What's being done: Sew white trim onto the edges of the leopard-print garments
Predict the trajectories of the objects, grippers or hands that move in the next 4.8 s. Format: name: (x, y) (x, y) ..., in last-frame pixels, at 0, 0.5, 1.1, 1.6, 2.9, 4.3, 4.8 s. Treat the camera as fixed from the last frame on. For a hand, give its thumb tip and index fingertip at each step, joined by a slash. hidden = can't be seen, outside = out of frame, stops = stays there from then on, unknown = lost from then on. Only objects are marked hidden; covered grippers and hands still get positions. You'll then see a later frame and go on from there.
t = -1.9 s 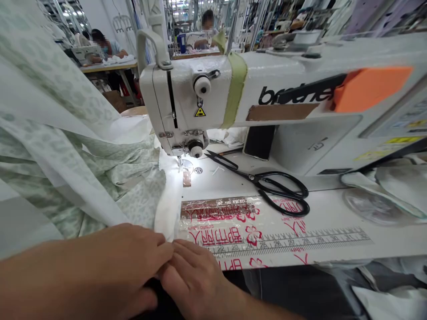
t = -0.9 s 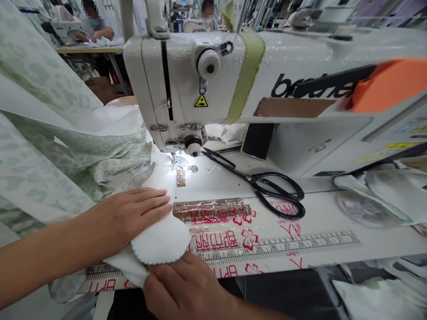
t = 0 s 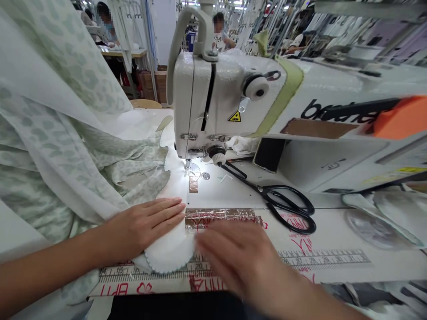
pale green leopard-print garment with white trim: (80, 160) (99, 154) (105, 148) (106, 146) (67, 171) (89, 173) (79, 164)
left hand: (166, 226)/(186, 217) (176, 218)/(193, 210) (177, 202)/(194, 198) (176, 205)/(193, 201) (169, 233)/(166, 231) (172, 232)/(183, 225) (178, 232)/(185, 223)
right hand: (196, 243)/(194, 244) (201, 195)/(191, 193) (197, 182)/(188, 179) (198, 181)/(190, 180) (187, 209)/(182, 212) (187, 218)/(187, 221) (191, 221)/(191, 222)

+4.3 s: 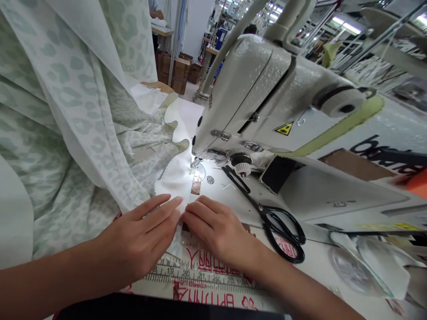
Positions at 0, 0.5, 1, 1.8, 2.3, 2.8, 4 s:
pale green leopard-print garment with white trim: (90, 142) (82, 128) (45, 94) (10, 21) (21, 74) (24, 72) (103, 111)
left hand: (170, 234)/(181, 227) (176, 235)/(185, 225) (171, 211)/(176, 212) (170, 94)/(163, 94) (143, 217)/(156, 226) (136, 216)/(137, 227) (158, 174)/(155, 181)
right hand: (187, 221)/(184, 223) (192, 226)/(189, 225) (193, 230)/(179, 222) (187, 231)/(180, 227) (187, 230)/(177, 222) (187, 229)/(178, 222) (191, 228)/(184, 223)

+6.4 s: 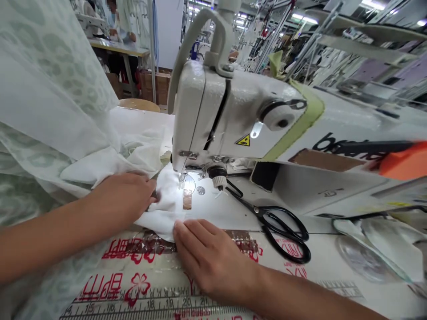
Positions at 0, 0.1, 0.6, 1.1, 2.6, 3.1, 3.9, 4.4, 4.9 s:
pale green leopard-print garment with white trim: (63, 151) (62, 148) (73, 143) (58, 138) (90, 158) (91, 160) (100, 172) (94, 169) (99, 168)
left hand: (147, 193)/(147, 197) (153, 192)/(146, 199) (143, 186)/(144, 192) (146, 185)/(146, 192) (166, 219)/(180, 211) (166, 224)/(180, 216) (176, 197)/(173, 199) (178, 200)/(170, 200) (177, 193)/(175, 195)
right hand: (180, 247)/(177, 240) (180, 249)/(177, 241) (182, 250)/(177, 241) (182, 247)/(178, 242) (195, 207)/(178, 207) (188, 206)/(178, 207) (182, 200)/(182, 204) stops

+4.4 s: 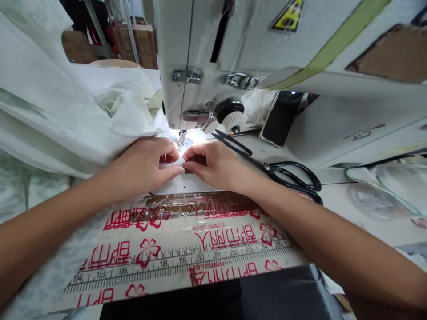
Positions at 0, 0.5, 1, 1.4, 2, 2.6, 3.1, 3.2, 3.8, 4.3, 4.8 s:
pale green leopard-print garment with white trim: (60, 129) (67, 128) (69, 130) (73, 130) (74, 127) (77, 128) (73, 126) (74, 127) (25, 101) (16, 98) outside
left hand: (180, 163)/(170, 165) (178, 157)/(176, 160) (177, 154)/(173, 159) (180, 156)/(175, 160) (180, 155)/(175, 159) (180, 154)/(175, 158) (180, 154)/(177, 157) (179, 153)/(177, 157) (169, 178)/(183, 171) (164, 176)/(182, 170) (167, 172)/(184, 165)
right hand: (186, 164)/(184, 167) (186, 162)/(185, 165) (184, 158)/(182, 164) (183, 159)/(182, 165) (191, 160)/(185, 163) (182, 165)/(183, 160) (185, 161)/(183, 162) (184, 161)/(183, 162) (194, 176)/(186, 174) (195, 172)/(183, 167) (203, 173)/(183, 160)

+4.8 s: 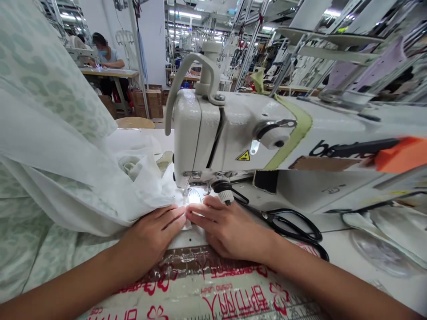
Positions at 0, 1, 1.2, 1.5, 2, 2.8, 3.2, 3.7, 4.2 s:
pale green leopard-print garment with white trim: (70, 173) (59, 170) (56, 166) (75, 164) (80, 162) (18, 156) outside hidden hidden
left hand: (175, 228)/(189, 219) (177, 216)/(188, 207) (177, 213)/(187, 205) (175, 212)/(186, 203) (172, 198)/(183, 194) (164, 197)/(171, 197) (87, 252)/(113, 233) (97, 212)/(119, 212) (105, 269)/(122, 233)
right hand: (207, 228)/(189, 215) (203, 213)/(192, 205) (203, 213)/(190, 207) (203, 212)/(191, 206) (204, 215)/(193, 210) (195, 222)/(178, 212) (125, 244)/(124, 250) unknown

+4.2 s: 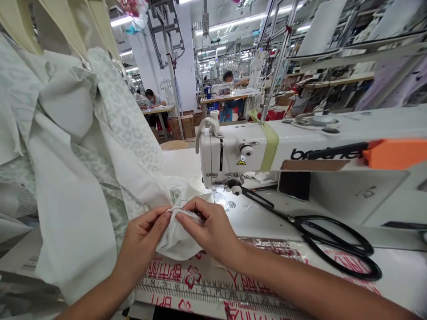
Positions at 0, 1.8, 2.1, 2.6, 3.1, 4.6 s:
pale green leopard-print garment with white trim: (97, 173) hidden (84, 182) (81, 179) (81, 179) (74, 185)
large black scissors: (322, 236) (325, 243) (254, 263) (190, 247) (189, 248) (334, 274)
right hand: (179, 215)/(181, 219) (346, 257)/(308, 222) (263, 272)/(232, 238) (181, 262)/(179, 229) (184, 256)/(182, 232) (139, 280)/(143, 255)

